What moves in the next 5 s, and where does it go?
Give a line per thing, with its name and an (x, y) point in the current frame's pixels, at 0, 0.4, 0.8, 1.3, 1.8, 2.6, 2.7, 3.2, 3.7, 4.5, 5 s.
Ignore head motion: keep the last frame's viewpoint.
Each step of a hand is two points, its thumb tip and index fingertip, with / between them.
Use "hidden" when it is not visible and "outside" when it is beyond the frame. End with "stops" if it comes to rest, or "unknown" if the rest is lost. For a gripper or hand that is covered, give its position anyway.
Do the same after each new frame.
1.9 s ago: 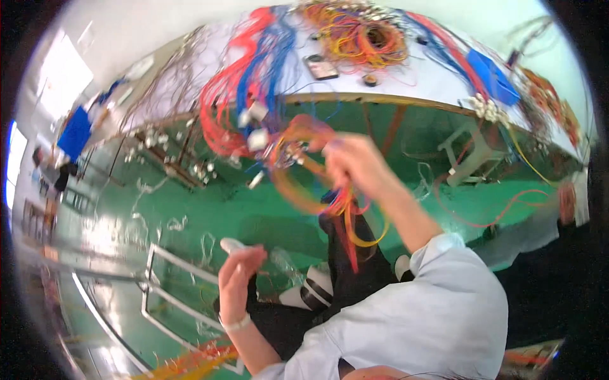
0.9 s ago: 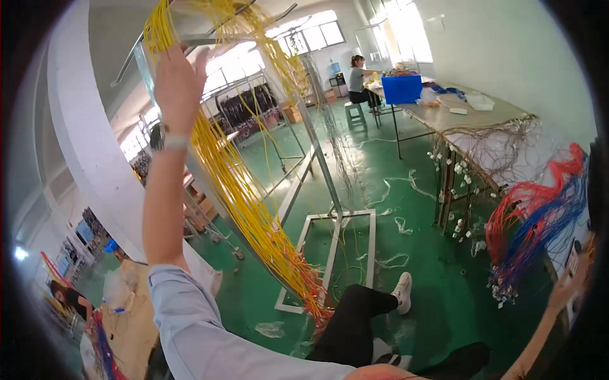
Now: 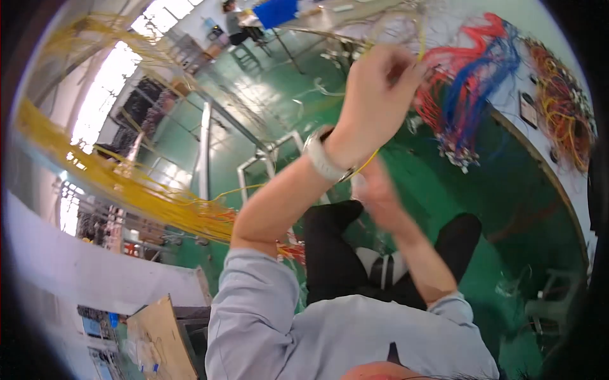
long yellow wire with red lead: (371, 159) (408, 217) (431, 195) (380, 229) (402, 211) (383, 228) (379, 206) (370, 209) (372, 204) stops
brown wire with white connector: hidden hidden hidden hidden (393, 122) (357, 230) (361, 205) (352, 199) stops
left hand: (412, 72)/(411, 68) (343, 259)/(343, 261) (362, 235)/(356, 236) (398, 187)/(395, 195) (393, 126)/(392, 128) (362, 216)/(362, 216) (364, 203)/(366, 200) (355, 179)/(351, 197) (347, 179)/(363, 198) (348, 172)/(365, 201) (338, 176)/(365, 196)
right hand: (357, 182)/(361, 145) (454, 161)/(457, 176) (395, 208)/(399, 194) (407, 202)/(396, 205) (437, 199)/(436, 201) (402, 211)/(396, 210) (397, 204)/(393, 199) (370, 214)/(373, 211) (383, 212)/(380, 205) (382, 204)/(378, 201) (367, 211)/(367, 206)

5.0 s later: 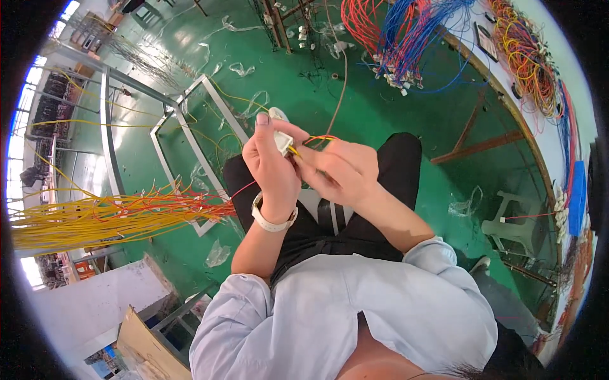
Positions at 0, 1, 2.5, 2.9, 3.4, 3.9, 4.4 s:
long yellow wire with red lead: (309, 141) (245, 134) (242, 174) (284, 151) (294, 164) (253, 171) (298, 147)
brown wire with white connector: (284, 143) (266, 170) (171, 244) (311, 143) (317, 183) (222, 190) (313, 174)
left hand: (256, 116)/(299, 137) (277, 167)/(296, 173) (185, 222)/(193, 207) (318, 133)/(325, 146) (317, 187)/(313, 200) (226, 171)/(234, 166) (333, 171)/(341, 171)
right hand: (306, 156)/(305, 150) (330, 123)/(326, 124) (429, 49)/(421, 49) (358, 200)/(360, 204) (388, 108)/(381, 113) (405, 110)/(409, 112) (390, 111)/(390, 116)

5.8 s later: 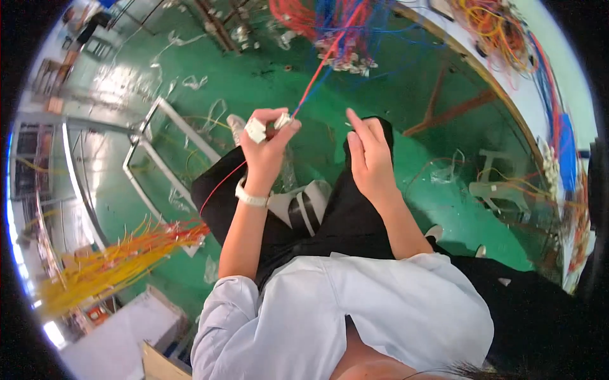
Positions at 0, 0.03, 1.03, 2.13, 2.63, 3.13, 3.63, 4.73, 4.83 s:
long yellow wire with red lead: (217, 123) (215, 127) (243, 215) (187, 179) (229, 190) (252, 194) (199, 170) (204, 180) (228, 180)
brown wire with white connector: (255, 130) (247, 141) (198, 199) (204, 217) (203, 179) (211, 173) (224, 173) (229, 167) (300, 189)
red and blue wires with white connector: (283, 121) (275, 130) (221, 191) (230, 198) (227, 165) (236, 161) (246, 159) (251, 165) (311, 192)
left hand: (298, 121)/(287, 114) (288, 132)/(278, 124) (201, 189)/(219, 180) (217, 194)/(229, 188) (209, 161)/(227, 152) (222, 157)/(237, 148) (232, 156)/(245, 150) (239, 170)/(245, 153) (292, 184)/(303, 158)
right hand: (356, 138)/(361, 121) (345, 140)/(345, 119) (238, 192)/(234, 185) (247, 196)/(252, 194) (242, 206)/(246, 199) (252, 190)/(251, 187) (259, 182)/(256, 174) (348, 168)/(356, 172) (323, 165)/(327, 164)

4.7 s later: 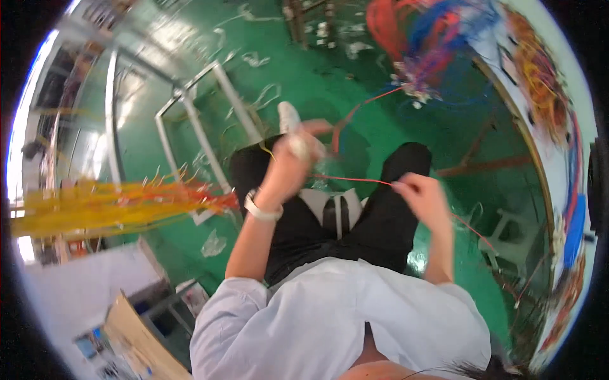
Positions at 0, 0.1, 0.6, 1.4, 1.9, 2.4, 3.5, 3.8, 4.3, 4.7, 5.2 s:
long yellow wire with red lead: (266, 150) (292, 159) (280, 133) (263, 121) (277, 120) (281, 111) (294, 127) (294, 122) (301, 137) (295, 126) (289, 127)
brown wire with white connector: (299, 146) (361, 189) (296, 154) (282, 133) (295, 138) (294, 135) (379, 176) (380, 165) (388, 156) (335, 149) (323, 149)
red and blue wires with white connector: (322, 152) (370, 194) (313, 159) (316, 140) (331, 146) (332, 143) (384, 124) (385, 123) (395, 133) (356, 149) (348, 150)
left hand: (308, 152)/(320, 138) (354, 182)/(373, 161) (316, 154)/(322, 153) (304, 125)/(316, 133) (318, 129)/(330, 139) (323, 126)/(335, 136) (364, 153)/(373, 136) (370, 145)/(373, 132) (384, 149)/(384, 139) (355, 137)/(358, 138) (351, 143)/(351, 145)
right hand: (402, 184)/(406, 190) (385, 174)/(387, 174) (449, 170)/(446, 177) (389, 163)/(399, 157) (350, 149)/(354, 152) (361, 152)/(366, 151) (373, 145)/(371, 140) (372, 137)/(368, 135) (391, 147)/(389, 144) (372, 151)/(376, 150) (366, 153)/(365, 154)

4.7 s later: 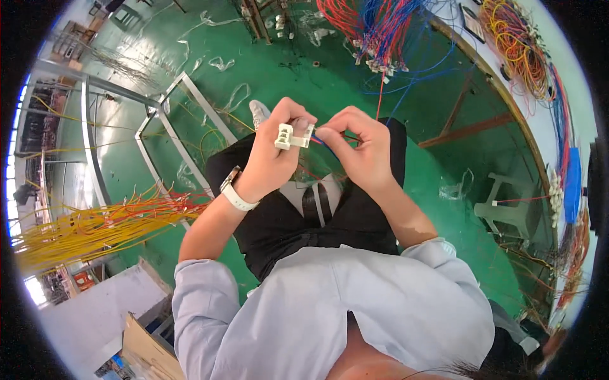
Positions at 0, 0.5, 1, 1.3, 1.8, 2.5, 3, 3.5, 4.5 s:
long yellow wire with red lead: (243, 123) (239, 126) (258, 129) (267, 131) (265, 160) (242, 125) (248, 134) (256, 141) (253, 134)
brown wire with white connector: (285, 138) (276, 140) (283, 148) (290, 155) (229, 134) (273, 134) (275, 136) (289, 160) (305, 165)
red and blue wires with white connector: (307, 134) (302, 137) (301, 140) (303, 142) (250, 126) (295, 116) (296, 125) (306, 140) (316, 146)
roll of black tape: (506, 73) (506, 73) (506, 73) (506, 73) (491, 77) (302, 161) (302, 163) (321, 158) (329, 169)
left hand: (305, 122)/(308, 123) (303, 129)/(304, 131) (309, 148)/(308, 151) (304, 144)/(289, 151) (242, 120)/(260, 119) (285, 115)/(306, 123) (285, 119)/(302, 129) (300, 137)/(310, 148) (320, 153)/(309, 153)
right hand: (324, 133)/(329, 132) (320, 136)/(320, 137) (324, 143)/(327, 144) (399, 86)/(402, 79) (487, 70)/(485, 74) (313, 140)/(314, 144) (307, 155)/(311, 150) (325, 129)/(327, 128) (318, 135)/(318, 126)

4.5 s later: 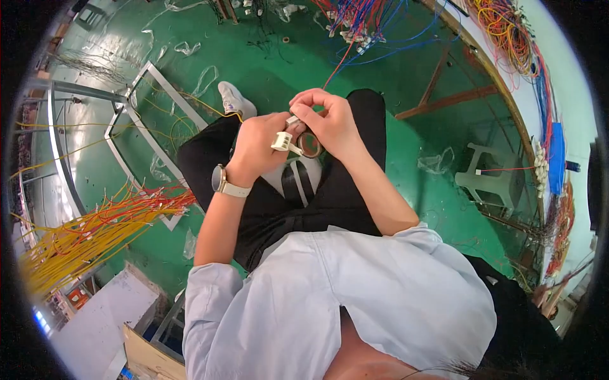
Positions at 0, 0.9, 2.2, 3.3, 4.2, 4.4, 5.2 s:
long yellow wire with red lead: (224, 114) (223, 115) (232, 125) (221, 129) (239, 113) (239, 115) (241, 125)
brown wire with white connector: (283, 142) (262, 119) (291, 170) (282, 169) (252, 161) (249, 158) (273, 158)
red and blue wires with white connector: (293, 122) (290, 113) (302, 147) (289, 142) (282, 137) (281, 133) (301, 147)
roll of black tape: (309, 144) (306, 142) (303, 124) (307, 146) (320, 145) (318, 145) (299, 116)
left hand: (298, 128)/(286, 129) (285, 106)/(280, 130) (304, 155)/(288, 152) (287, 147)/(286, 135) (281, 137)/(282, 140) (278, 132)/(282, 138) (299, 143)/(295, 151)
right hand: (295, 109)/(294, 100) (299, 121)/(289, 103) (309, 128)/(297, 115) (310, 158)/(307, 137) (300, 149)/(302, 153) (299, 147)/(302, 149) (303, 129)/(298, 114)

